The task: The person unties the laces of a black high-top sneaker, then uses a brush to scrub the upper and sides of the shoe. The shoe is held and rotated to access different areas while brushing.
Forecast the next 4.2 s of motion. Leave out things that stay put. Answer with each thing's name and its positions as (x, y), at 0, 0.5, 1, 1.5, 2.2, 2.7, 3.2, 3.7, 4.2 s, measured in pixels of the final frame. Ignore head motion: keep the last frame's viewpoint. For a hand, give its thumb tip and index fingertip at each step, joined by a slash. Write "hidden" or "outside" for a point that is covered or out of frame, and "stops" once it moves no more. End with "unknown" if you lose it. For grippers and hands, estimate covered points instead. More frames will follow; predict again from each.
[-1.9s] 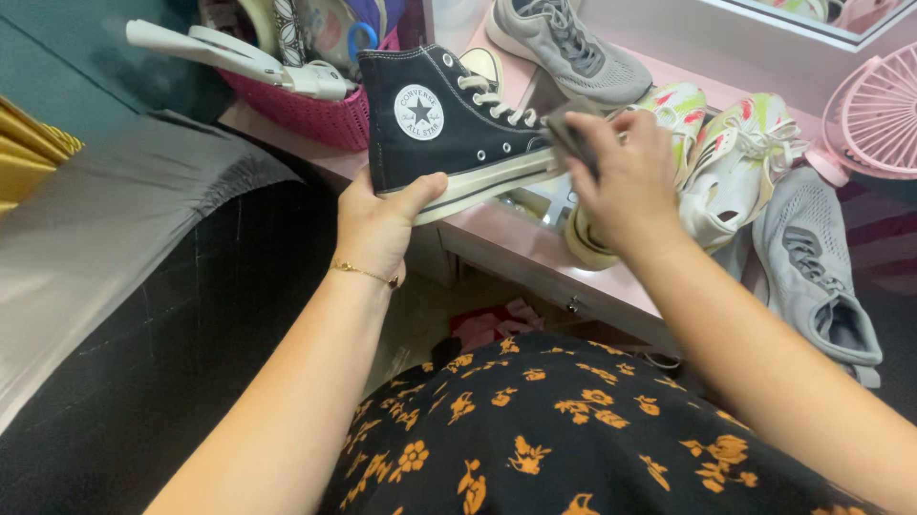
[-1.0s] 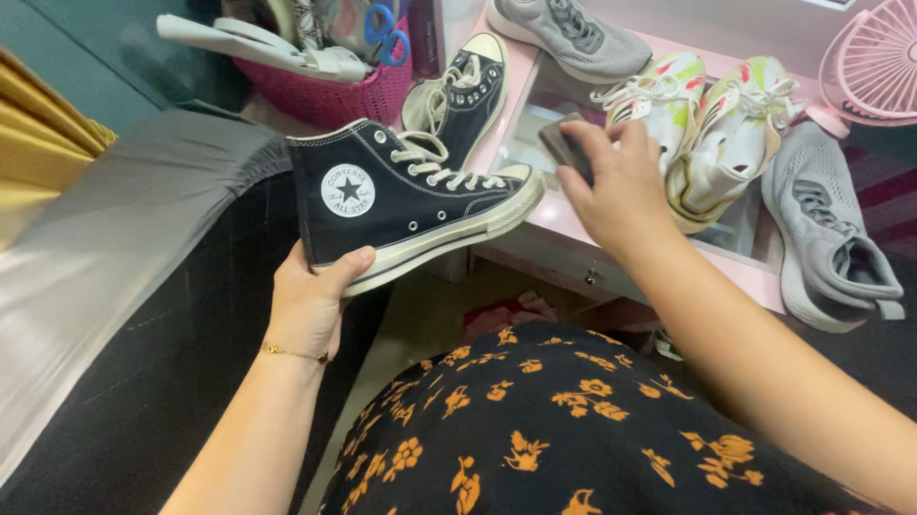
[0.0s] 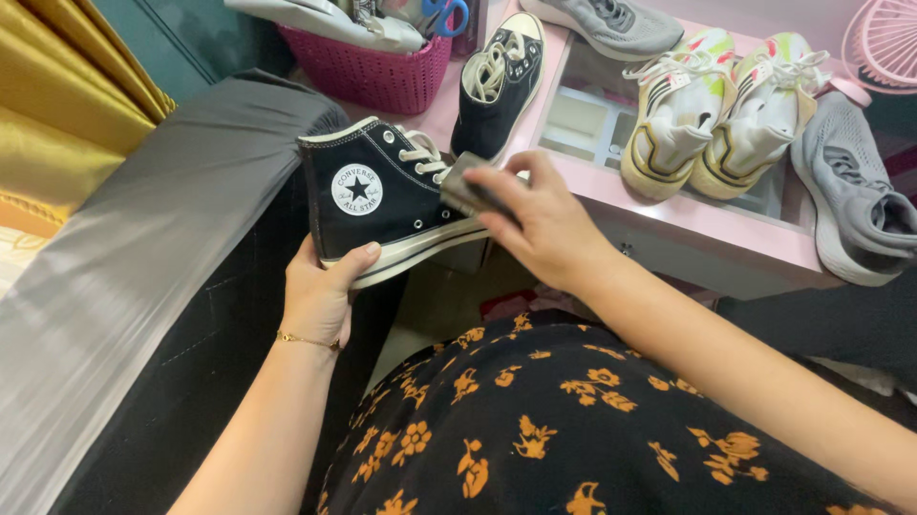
black high-top sneaker: (401, 200) (419, 189) (449, 187) (440, 199) (507, 176) (526, 174) (507, 187) (504, 189) (515, 187)
wooden shoe brush: (476, 190) (515, 174) (574, 145) (607, 148) (676, 87) (689, 85) (632, 107) (640, 120) (653, 102)
left hand: (374, 254)/(355, 223) (388, 240)/(368, 206) (414, 244)/(384, 196) (408, 277)/(370, 213) (414, 278)/(397, 202) (420, 218)/(437, 210) (457, 246)/(464, 231) (426, 233)/(428, 223) (439, 251)/(454, 222)
right hand: (508, 209)/(505, 167) (537, 203)/(534, 166) (568, 168)/(568, 132) (618, 122)/(591, 131) (602, 131)/(639, 95) (604, 136)/(671, 94) (556, 162)/(615, 112) (564, 166)/(622, 125) (580, 152)/(636, 107)

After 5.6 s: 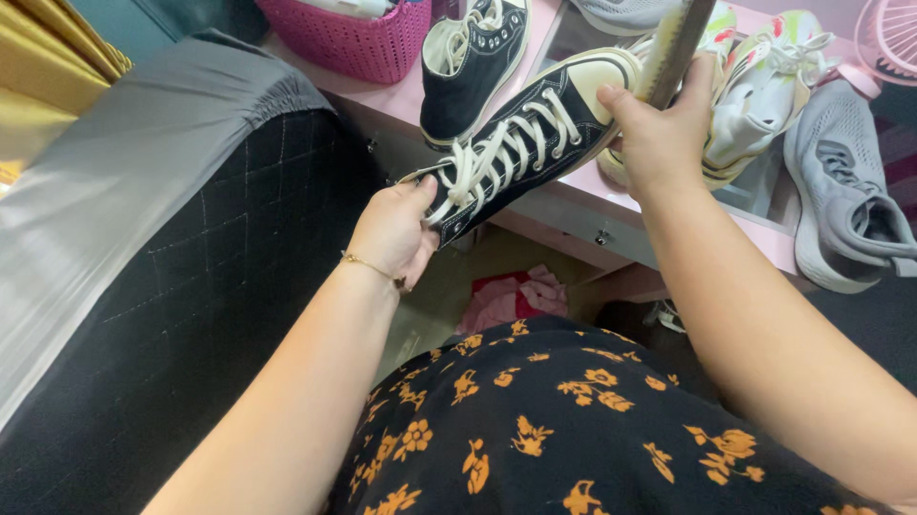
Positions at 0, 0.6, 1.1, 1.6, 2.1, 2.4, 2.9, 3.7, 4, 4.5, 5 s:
black high-top sneaker: (519, 150) (526, 153) (538, 141) (538, 154) (553, 140) (547, 144) (543, 140) (527, 125) (523, 131) (515, 139) (522, 148)
wooden shoe brush: (673, 50) (697, 57) (705, 55) (592, 95) (630, 107) (622, 108) (628, 111) (624, 103) (707, 82) (653, 142) (738, 60)
left hand: (432, 179)/(452, 193) (442, 193)/(450, 199) (460, 170)/(484, 155) (478, 158)/(502, 147) (504, 162)/(523, 146) (505, 164)/(521, 145) (494, 164)/(509, 144) (488, 161)/(497, 138) (479, 164)/(492, 142) (470, 166)/(482, 147) (468, 179)/(484, 160)
right hand: (606, 88)/(658, 61) (622, 100)/(676, 66) (628, 89)/(682, 48) (584, 127)/(623, 50) (629, 137)/(654, 63) (621, 145)/(632, 68) (620, 157)/(628, 86) (609, 155)/(607, 84) (669, 126)/(723, 44) (646, 182)/(679, 108) (684, 112)/(758, 19)

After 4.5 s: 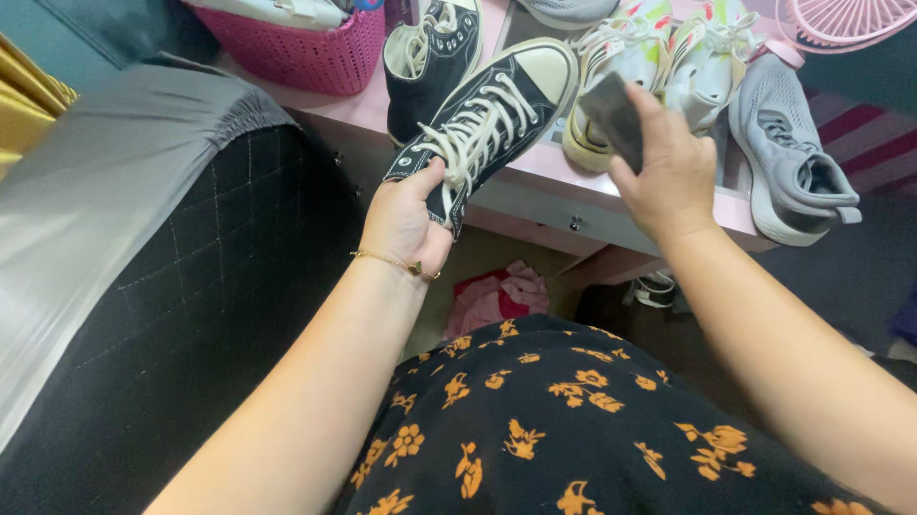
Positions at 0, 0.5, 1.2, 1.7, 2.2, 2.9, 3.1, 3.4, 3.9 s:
black high-top sneaker: (484, 126) (492, 134) (504, 138) (481, 129) (476, 109) (471, 132) (476, 128) (475, 136) (466, 124)
wooden shoe brush: (616, 119) (688, 34) (573, 56) (628, 100) (638, 179) (569, 123) (567, 118) (579, 88) (526, 133)
left hand: (442, 156)/(452, 136) (441, 169)/(455, 149) (467, 169)/(474, 147) (452, 165)/(458, 139) (470, 175)/(477, 153) (481, 180)/(490, 165) (480, 180)/(490, 164) (482, 182)/(490, 164) (485, 176)/(493, 152)
right hand: (613, 159)/(638, 84) (643, 87)/outside (575, 113)/(607, 37) (613, 155)/(653, 88) (638, 214)/(660, 151) (562, 168)/(568, 101) (567, 168)/(574, 102) (579, 155)/(595, 90) (549, 189)/(544, 127)

